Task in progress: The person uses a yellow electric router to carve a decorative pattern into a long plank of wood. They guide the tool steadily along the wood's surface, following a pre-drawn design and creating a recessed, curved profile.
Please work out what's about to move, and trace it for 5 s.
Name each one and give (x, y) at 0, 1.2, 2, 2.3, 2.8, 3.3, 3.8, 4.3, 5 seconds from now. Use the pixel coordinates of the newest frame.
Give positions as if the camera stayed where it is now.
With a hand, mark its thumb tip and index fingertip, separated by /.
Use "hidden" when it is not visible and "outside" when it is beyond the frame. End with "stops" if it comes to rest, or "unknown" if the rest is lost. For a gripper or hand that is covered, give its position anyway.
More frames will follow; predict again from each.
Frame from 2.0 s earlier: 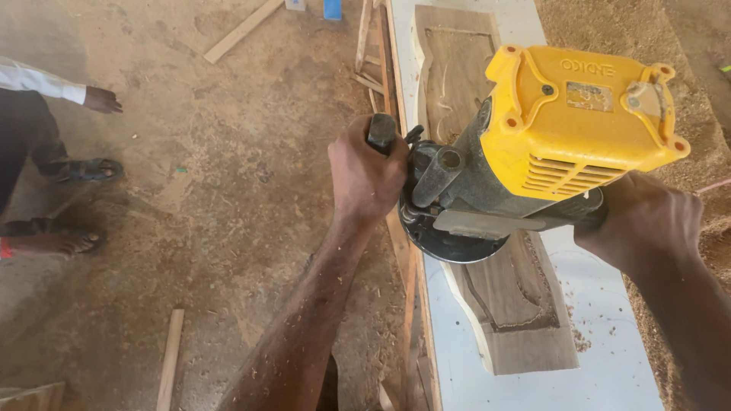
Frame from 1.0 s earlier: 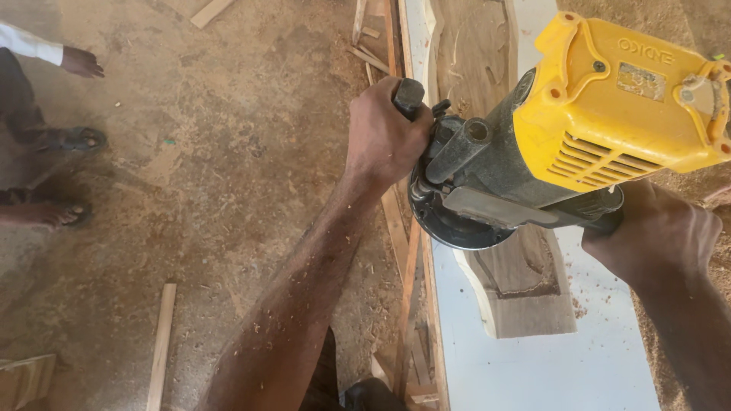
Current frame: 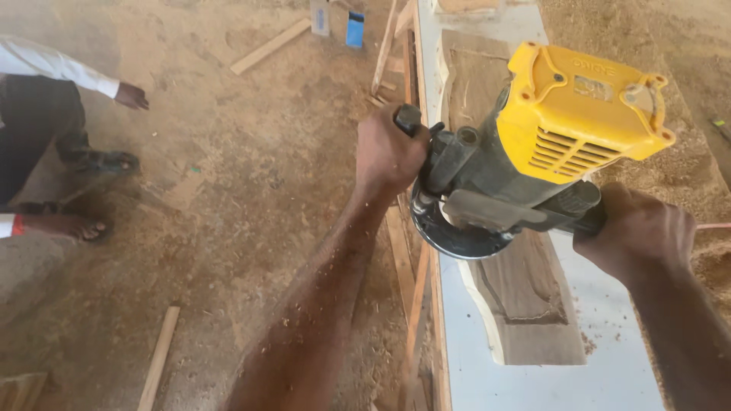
yellow and black electric router: (525, 156) (516, 169) (516, 191) (514, 168) (522, 174) (516, 173) (525, 184) (522, 153) (542, 188)
left hand: (421, 128)/(413, 125) (413, 136)/(406, 132) (415, 160)/(410, 158) (414, 137)/(410, 141) (421, 139)/(410, 140) (413, 144)/(411, 149) (419, 152)/(415, 151) (417, 126)/(412, 131) (429, 157)/(420, 155)
right hand: (585, 222)/(602, 213) (579, 234)/(601, 232) (580, 245)/(600, 236) (574, 229)/(595, 221) (582, 234)/(602, 227) (578, 232)/(598, 233) (585, 244)/(606, 237) (581, 223)/(605, 211) (610, 243)/(628, 244)

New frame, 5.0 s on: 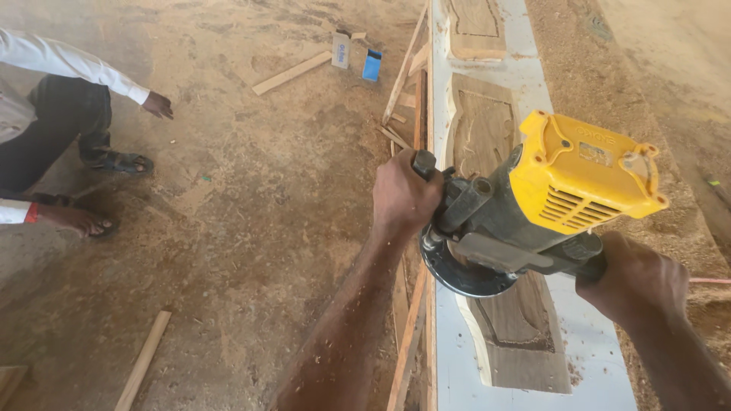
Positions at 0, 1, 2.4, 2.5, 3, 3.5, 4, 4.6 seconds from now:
yellow and black electric router: (530, 207) (513, 169) (510, 135) (509, 135) (512, 164) (518, 187) (514, 176) (516, 150)
left hand: (433, 173)/(424, 171) (423, 142)/(421, 148) (428, 110)/(419, 111) (428, 108)/(422, 111) (431, 126)/(423, 127) (431, 152)/(427, 156) (428, 141)/(425, 144) (433, 118)/(427, 114)
right hand: (592, 262)/(607, 263) (564, 240)/(590, 234) (562, 216)/(579, 198) (562, 215)/(576, 199) (566, 234)/(583, 227) (574, 252)/(593, 247) (569, 245)/(587, 241) (569, 219)/(585, 211)

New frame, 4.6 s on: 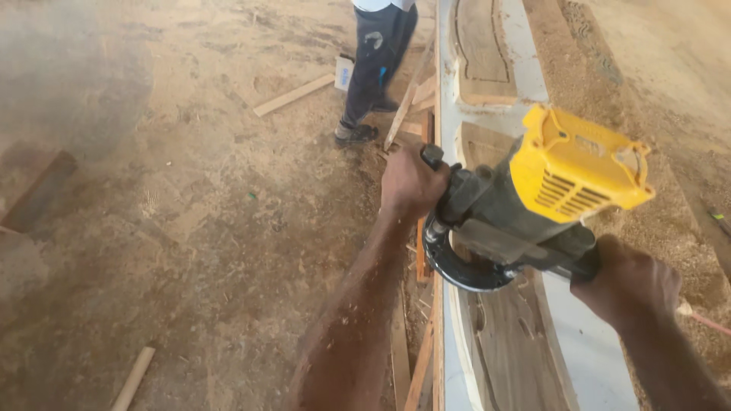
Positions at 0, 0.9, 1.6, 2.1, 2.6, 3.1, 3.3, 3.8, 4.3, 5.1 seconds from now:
yellow and black electric router: (527, 200) (527, 216) (522, 216) (517, 204) (508, 229) (512, 189) (511, 179) (503, 194) (511, 236) (506, 189)
left hand: (441, 166)/(434, 161) (444, 177)/(436, 177) (448, 178)/(440, 174) (443, 166)/(434, 161) (435, 184)/(429, 183) (439, 151)/(430, 149) (441, 143)/(434, 140) (435, 153)/(430, 155) (437, 187)/(431, 181) (434, 152)/(425, 152)
right hand: (580, 270)/(597, 263) (581, 287)/(603, 284) (578, 290)/(601, 288) (574, 274)/(591, 269) (569, 297)/(586, 294) (566, 264)/(583, 254) (564, 257)/(580, 241) (562, 267)/(575, 255) (572, 309)/(591, 299) (566, 264)/(582, 252)

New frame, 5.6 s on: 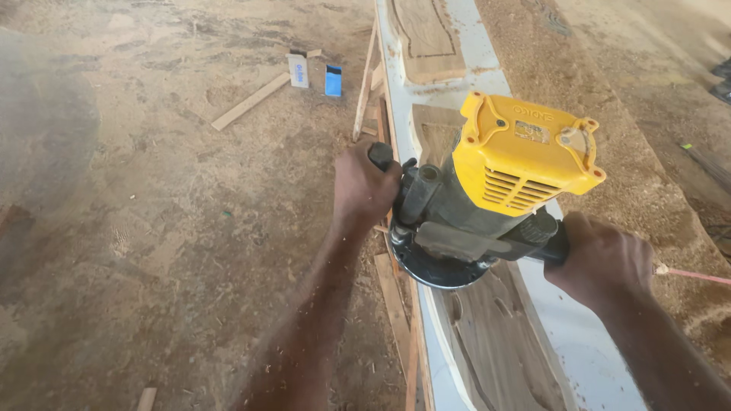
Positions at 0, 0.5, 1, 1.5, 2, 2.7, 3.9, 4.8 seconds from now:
yellow and black electric router: (480, 194) (505, 186) (510, 176) (509, 175) (504, 178) (502, 185) (504, 189) (506, 193)
left hand: (394, 165)/(386, 162) (409, 161)/(400, 155) (420, 150)/(407, 151) (426, 143)/(415, 141) (423, 147)/(414, 146) (419, 153)/(407, 156) (418, 156)/(406, 158) (416, 162)/(406, 164)
right hand: (553, 257)/(567, 243) (570, 243)/(585, 230) (575, 239)/(593, 236) (575, 254)/(592, 244) (570, 260)/(591, 251) (568, 269)/(594, 257) (575, 267)/(599, 268) (573, 274)/(601, 270)

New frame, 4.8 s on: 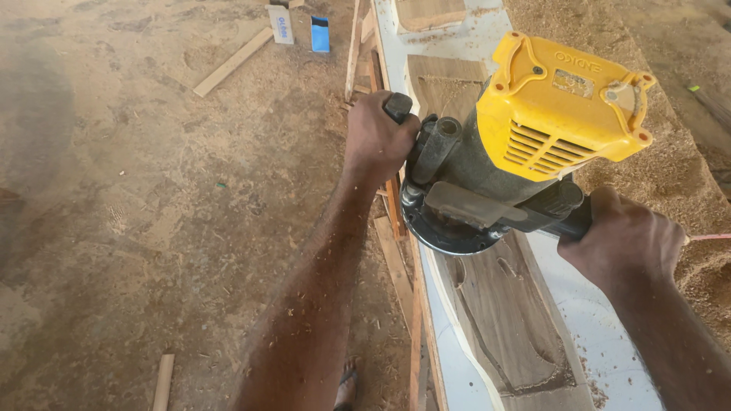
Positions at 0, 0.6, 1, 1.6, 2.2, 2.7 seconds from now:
right hand: (573, 229)/(601, 223) (573, 233)/(601, 228) (575, 235)/(603, 227) (574, 238)/(603, 229) (575, 229)/(602, 227) (575, 214)/(601, 224)

